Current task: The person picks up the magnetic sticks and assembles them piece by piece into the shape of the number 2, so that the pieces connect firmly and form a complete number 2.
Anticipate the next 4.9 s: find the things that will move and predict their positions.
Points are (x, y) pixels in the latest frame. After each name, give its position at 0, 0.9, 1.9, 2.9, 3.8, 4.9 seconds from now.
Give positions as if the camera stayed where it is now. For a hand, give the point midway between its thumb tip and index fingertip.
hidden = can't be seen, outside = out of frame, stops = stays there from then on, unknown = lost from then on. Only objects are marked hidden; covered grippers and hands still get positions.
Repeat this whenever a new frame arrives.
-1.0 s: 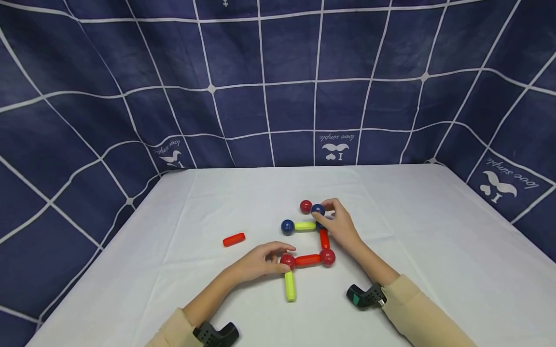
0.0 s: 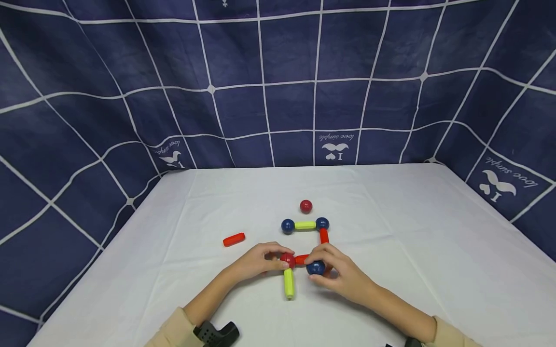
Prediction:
blue magnetic ball: (315, 268) (297, 311) (294, 306) (291, 304) (294, 286) (295, 279)
red magnetic stick: (234, 239) (234, 239) (234, 239) (234, 239) (238, 237) (298, 255)
magnetic stick and ball assembly: (304, 259) (304, 259) (304, 259) (309, 256) (308, 244) (307, 240)
left hand: (288, 263) (288, 262) (290, 260) (290, 259) (237, 236) (293, 265)
right hand: (305, 275) (292, 321) (290, 310) (320, 259) (318, 244) (317, 241)

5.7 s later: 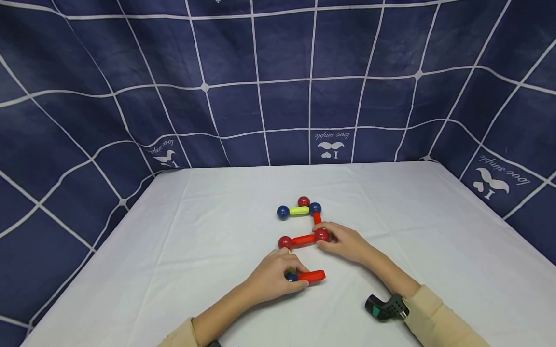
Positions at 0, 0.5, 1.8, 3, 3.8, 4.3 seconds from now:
blue magnetic ball: (292, 277) (292, 280) (293, 283) (292, 281) (286, 271) (281, 262)
red magnetic stick: (311, 277) (312, 282) (312, 283) (312, 281) (305, 272) (300, 260)
red magnetic ball: (303, 201) (303, 201) (304, 202) (324, 199) (325, 238) (321, 242)
magnetic stick and ball assembly: (303, 240) (304, 239) (303, 240) (303, 240) (300, 235) (296, 227)
left hand: (308, 285) (307, 288) (306, 291) (306, 289) (300, 279) (296, 266)
right hand: (312, 240) (313, 240) (305, 201) (320, 199) (315, 242) (313, 243)

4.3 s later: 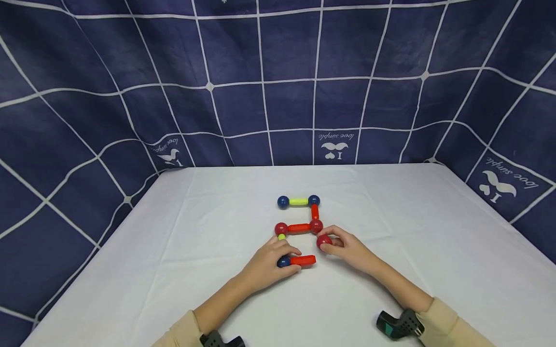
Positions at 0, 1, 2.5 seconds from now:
blue magnetic ball: (284, 262) (285, 263) (286, 250)
red magnetic ball: (324, 243) (325, 256) (325, 250)
left hand: (298, 266) (300, 266) (291, 249)
right hand: (316, 244) (320, 240) (313, 216)

